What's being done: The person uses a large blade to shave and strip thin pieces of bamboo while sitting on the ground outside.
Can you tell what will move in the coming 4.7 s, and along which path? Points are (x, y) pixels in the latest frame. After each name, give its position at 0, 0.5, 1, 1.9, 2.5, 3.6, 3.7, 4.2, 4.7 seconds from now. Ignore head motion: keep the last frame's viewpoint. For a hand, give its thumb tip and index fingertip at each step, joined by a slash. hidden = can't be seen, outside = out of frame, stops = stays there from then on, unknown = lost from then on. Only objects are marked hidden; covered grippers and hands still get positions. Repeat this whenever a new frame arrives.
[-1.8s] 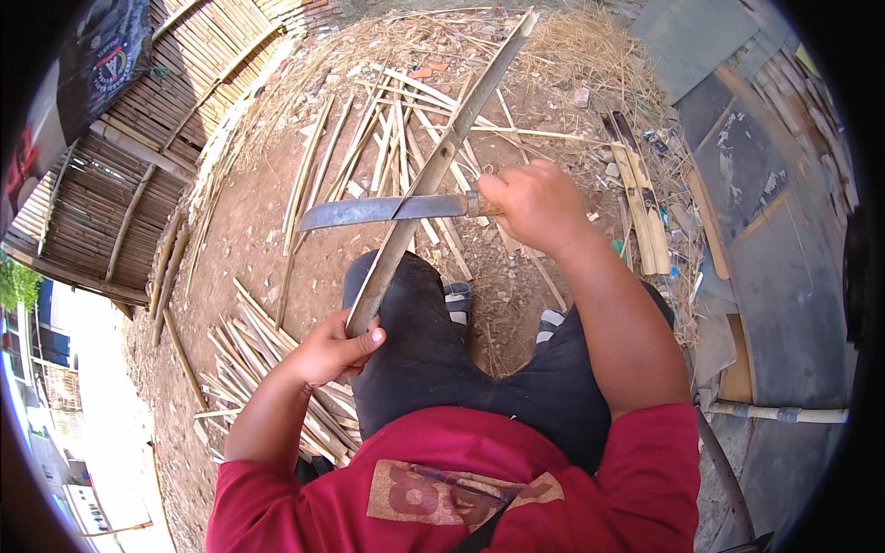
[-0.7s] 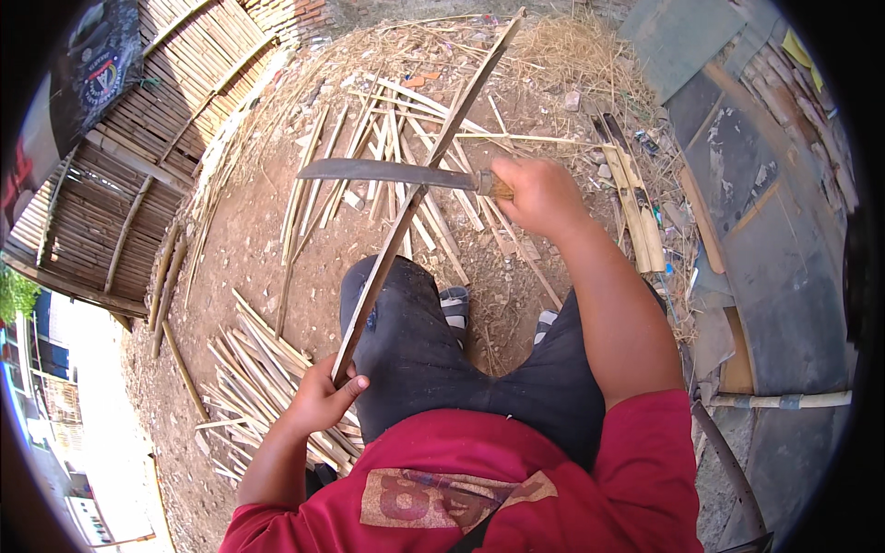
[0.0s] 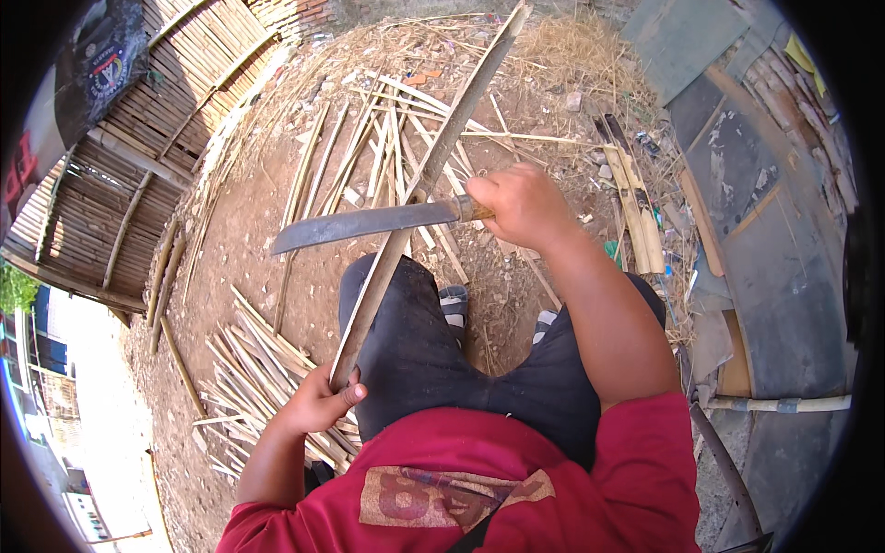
machete with wooden handle: (394, 218) (427, 148) (446, 136) (444, 157) (420, 232) (474, 117) (446, 165) (531, 71) (562, 73)
long split bamboo strip: (418, 194) (416, 204) (416, 212) (410, 284) (404, 296) (402, 289) (404, 289) (396, 269) (413, 265)
left hand: (366, 390)/(354, 390) (364, 395)/(355, 394) (359, 400)/(344, 398) (354, 449)/(341, 450) (354, 446)/(342, 446) (353, 443)/(340, 441) (353, 443)/(341, 441) (342, 451)/(327, 455) (344, 461)/(332, 459)
right hand: (490, 206)/(493, 188) (506, 190)/(511, 169) (516, 187)/(518, 171) (518, 195)/(520, 180) (506, 207)/(509, 193) (541, 166)/(550, 155) (532, 173)/(539, 160) (547, 154)/(555, 141) (534, 130)/(540, 137)

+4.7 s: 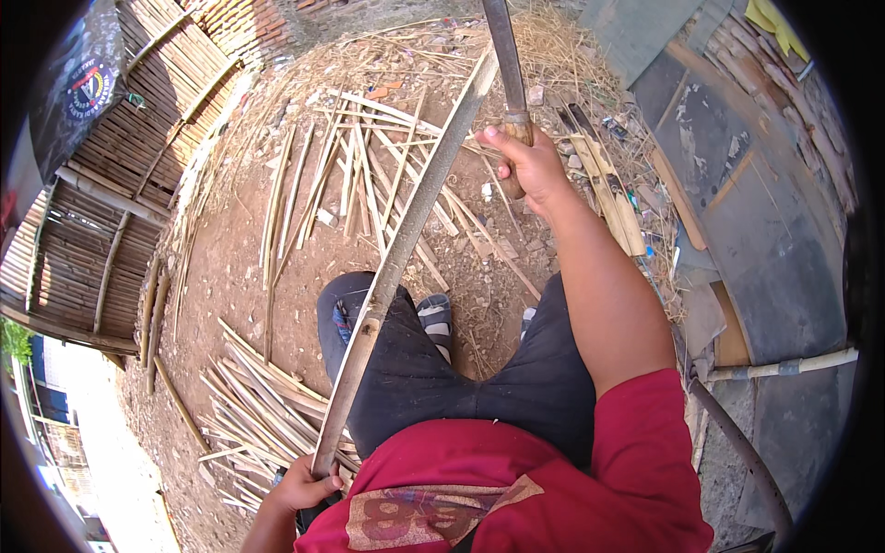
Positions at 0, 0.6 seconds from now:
machete with wooden handle: (509, 69) (555, 95)
long split bamboo strip: (386, 281) (352, 223)
left hand: (344, 482)/(333, 481) (101, 406)/(167, 326)

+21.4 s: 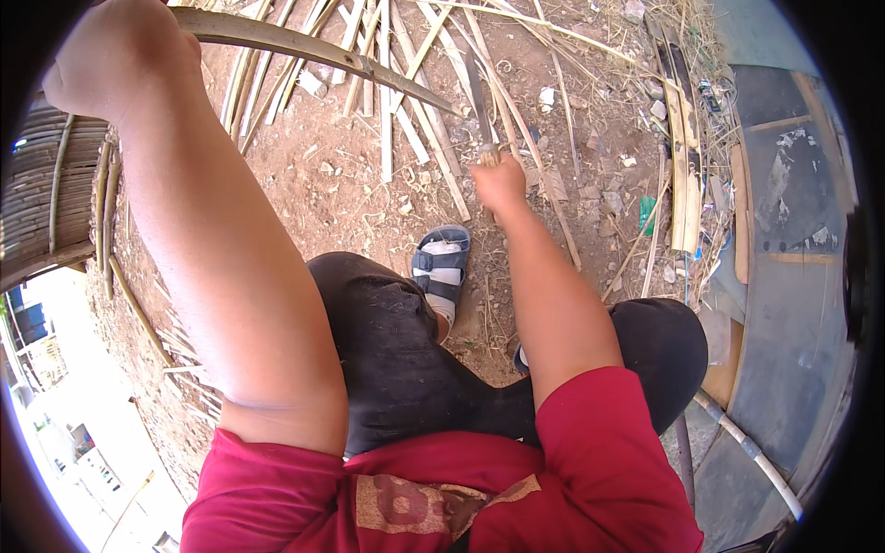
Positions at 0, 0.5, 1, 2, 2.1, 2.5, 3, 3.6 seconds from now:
machete with wooden handle: (480, 104) (489, 95) (499, 84) (509, 71) (504, 69) (484, 62) (476, 135) (471, 150)
right hand: (477, 169)/(488, 155) (481, 199)/(497, 189) (488, 141)/(505, 128) (489, 126)/(506, 119) (483, 181)/(498, 172) (483, 137)/(494, 130) (487, 197)/(497, 186) (482, 202)/(493, 192)

